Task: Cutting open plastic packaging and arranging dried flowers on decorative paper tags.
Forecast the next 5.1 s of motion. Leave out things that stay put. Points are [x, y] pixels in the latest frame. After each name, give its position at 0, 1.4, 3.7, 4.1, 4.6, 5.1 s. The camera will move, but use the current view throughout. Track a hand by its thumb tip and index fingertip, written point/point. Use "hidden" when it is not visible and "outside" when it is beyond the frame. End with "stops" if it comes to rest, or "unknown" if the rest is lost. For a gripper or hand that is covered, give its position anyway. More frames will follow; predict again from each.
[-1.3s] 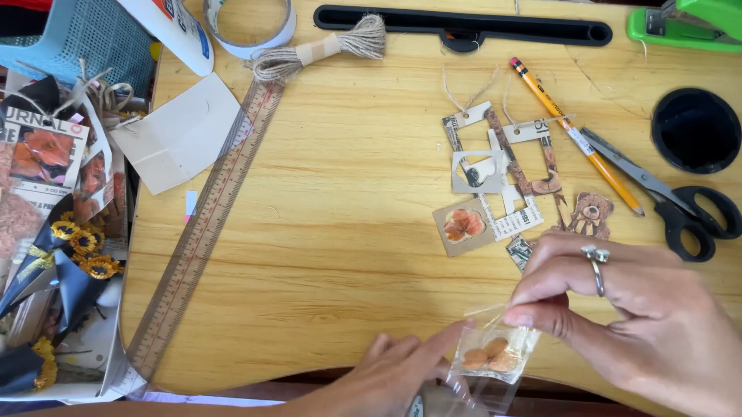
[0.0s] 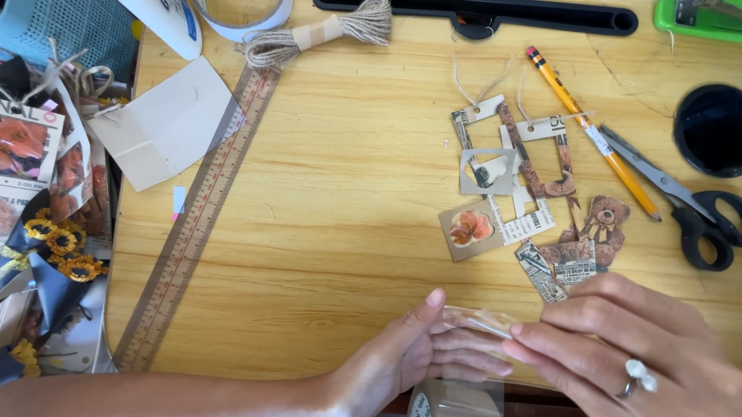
dried orange flower in clear plastic: [478, 323] [477, 343] [481, 344] [495, 294] [499, 291] [498, 289]
left hand: [435, 292]/[508, 337] [451, 319]/[499, 321] [443, 305]/[495, 313] [475, 368]/[504, 318] [475, 305]/[487, 295] [472, 314]/[474, 303]

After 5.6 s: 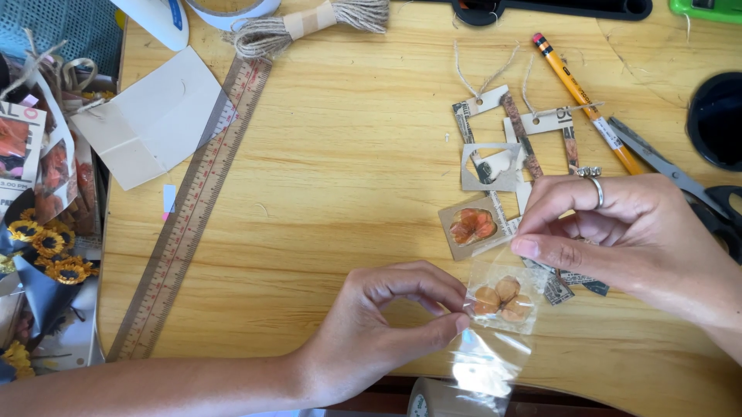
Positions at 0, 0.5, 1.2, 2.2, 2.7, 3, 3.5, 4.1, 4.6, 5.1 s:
dried orange flower in clear plastic: [502, 301] [504, 303] [507, 309] [514, 325] [514, 327] [509, 332] [512, 331] [511, 324] [506, 320] [499, 311]
left hand: [468, 324]/[470, 318] [466, 336]/[472, 326] [454, 327]/[489, 304] [512, 265]/[513, 279] [512, 270]/[515, 285] [506, 273]/[504, 285] [507, 270]/[498, 288] [512, 268]/[509, 279] [506, 264]/[502, 275] [495, 247]/[491, 267]
right hand: [522, 254]/[518, 252] [523, 255]/[518, 252] [531, 266]/[529, 265] [572, 258]/[530, 226] [548, 372]/[583, 351] [592, 310]/[557, 326] [634, 309]/[585, 305] [596, 318]/[592, 315] [560, 328]/[567, 325] [525, 337]/[537, 333]

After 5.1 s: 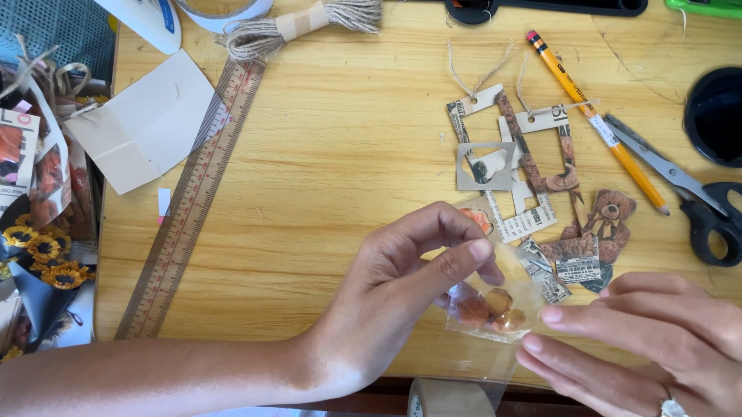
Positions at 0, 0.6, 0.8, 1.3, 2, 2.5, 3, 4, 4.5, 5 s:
dried orange flower in clear plastic: [490, 312] [493, 313] [491, 307] [472, 292] [472, 291] [481, 314] [486, 321] stops
black-handled scissors: [684, 185] [684, 185] [684, 185] [684, 185] [681, 186] [669, 226] [647, 299] [597, 297] [592, 294] [564, 290]
left hand: [486, 248]/[482, 268] [483, 245]/[489, 255] [483, 239]/[490, 252] [468, 226]/[474, 205] [459, 238]/[522, 238] [480, 265]/[540, 271] [486, 269]/[549, 272] stops
right hand: [520, 338]/[531, 333] [545, 341]/[534, 333] [601, 320]/[599, 303] [610, 294]/[599, 263] [715, 219]/[717, 205] unknown

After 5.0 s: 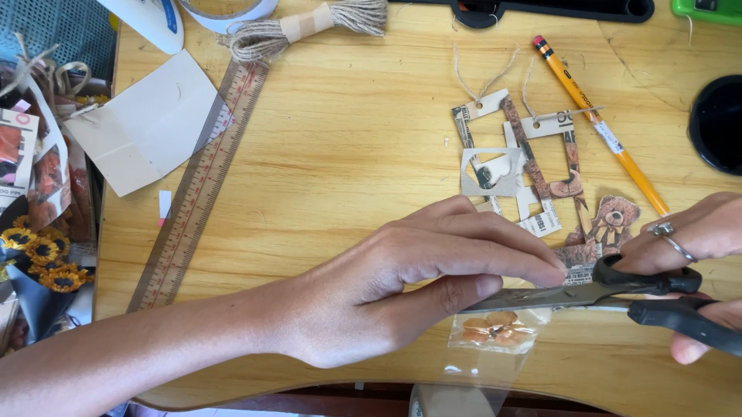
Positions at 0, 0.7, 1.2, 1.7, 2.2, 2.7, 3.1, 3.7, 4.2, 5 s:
dried orange flower in clear plastic: [495, 330] [479, 322] [468, 316] [468, 316] [468, 316] [468, 316] [463, 308] [443, 296] [468, 300] [466, 310]
black-handled scissors: [575, 297] [584, 275] [587, 291] [620, 286] [647, 288] [676, 300] [649, 293] [599, 268] [629, 323] [653, 347]
brown card with orange flower: hidden hidden [474, 230] [474, 230] [474, 230] [485, 250] [486, 248] [474, 216] stops
thin clear plastic offcut: hidden hidden [471, 176] [411, 170] [365, 165] [329, 160] stops
left hand: [494, 279]/[558, 278] [496, 263]/[560, 258] [449, 210]/[468, 186] [324, 149]/[361, 143] [389, 148]/[395, 130] [455, 293]/[449, 304] [426, 295]/[443, 300] [425, 298]/[423, 283] [417, 303]/[499, 235] [470, 291]/[493, 308]
right hand: [672, 358]/[595, 292] [664, 334]/[600, 273] [667, 343]/[616, 284] [694, 344]/[639, 282] [718, 346]/[660, 277] [728, 357]/[674, 292] [709, 355]/[671, 302] [633, 319]/[619, 287] [685, 381]/[643, 313] [729, 410]/[646, 329]

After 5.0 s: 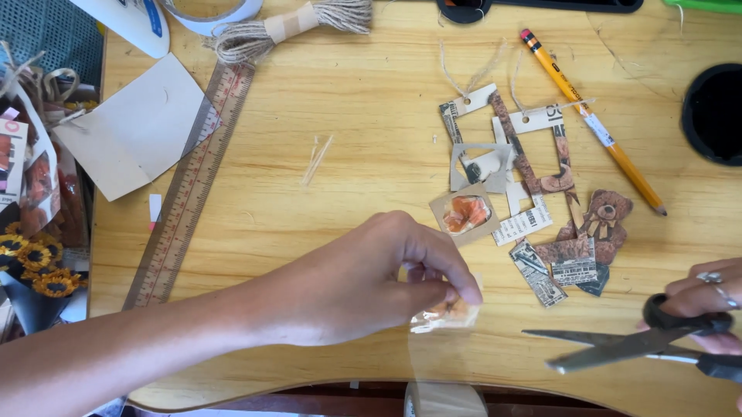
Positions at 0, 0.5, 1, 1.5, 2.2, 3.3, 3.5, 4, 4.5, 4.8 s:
dried orange flower in clear plastic: [448, 310] [454, 314] [446, 312] [447, 317] [456, 321] [454, 320] [452, 317] [455, 321] [462, 326] [464, 327]
black-handled scissors: [643, 344] [612, 336] [573, 324] [558, 319] [559, 321] [554, 323] [547, 320] [530, 325] [544, 336] [536, 332]
left hand: [455, 290]/[479, 307] [459, 292]/[492, 306] [451, 297]/[494, 298] [460, 301]/[494, 306] [457, 305]/[506, 314] [452, 305]/[502, 313] [443, 299]/[496, 308] [453, 306]/[510, 323] [454, 304]/[513, 316] [456, 310]/[514, 328]
right hand: [726, 406]/[642, 325] [706, 409]/[612, 328] [667, 389]/[612, 338] [650, 377]/[642, 335] [658, 379]/[578, 314] [644, 373]/[581, 321] [634, 379]/[581, 324] [617, 384]/[561, 328] [626, 383]/[582, 337] [620, 392]/[571, 336]

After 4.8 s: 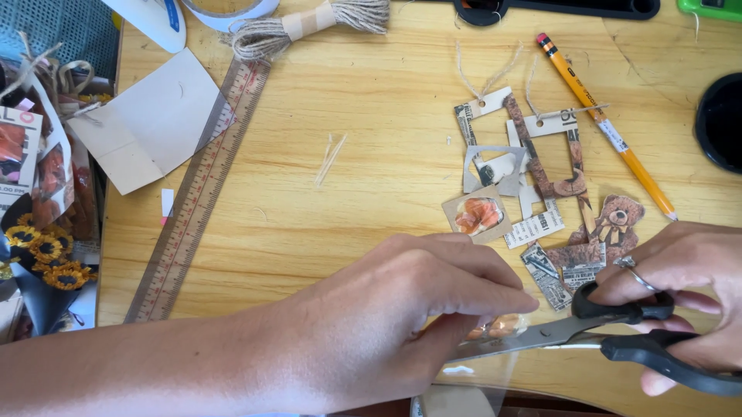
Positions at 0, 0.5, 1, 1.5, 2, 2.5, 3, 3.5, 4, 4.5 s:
dried orange flower in clear plastic: [496, 327] [503, 269] [491, 214] [515, 263] [592, 166] [581, 168] [569, 185] [547, 206] [547, 214] [546, 226]
black-handled scissors: [554, 335] [538, 295] [451, 305] [446, 342] stops
brown card with orange flower: [477, 215] [477, 215] [477, 215] [477, 215] [497, 225] [464, 213] [432, 202] [402, 192] stops
small gray card frame with cutout: [493, 169] [493, 169] [493, 169] [493, 169] [509, 172] [482, 155] [444, 141] stops
two-window paper tag with twine: [509, 167] [509, 167] [509, 167] [509, 167] [509, 167] [485, 169] [493, 161] stops
left hand: [480, 311]/[540, 330] [499, 260]/[555, 233] [469, 225]/[490, 171] [508, 280]/[521, 210] [501, 195]/[520, 184] [492, 173]/[467, 151] [524, 202]/[526, 168] [521, 205]/[525, 195] [532, 223]/[552, 179] [534, 250]/[535, 242]
right hand: [634, 397]/[584, 340] [600, 348]/[558, 293] [512, 340]/[497, 284] [547, 299]/[553, 203] [637, 170]/[627, 144] [614, 170]/[614, 148] [606, 194]/[597, 171] [599, 213]/[571, 193] [579, 230]/[590, 173] [590, 232]/[587, 172]

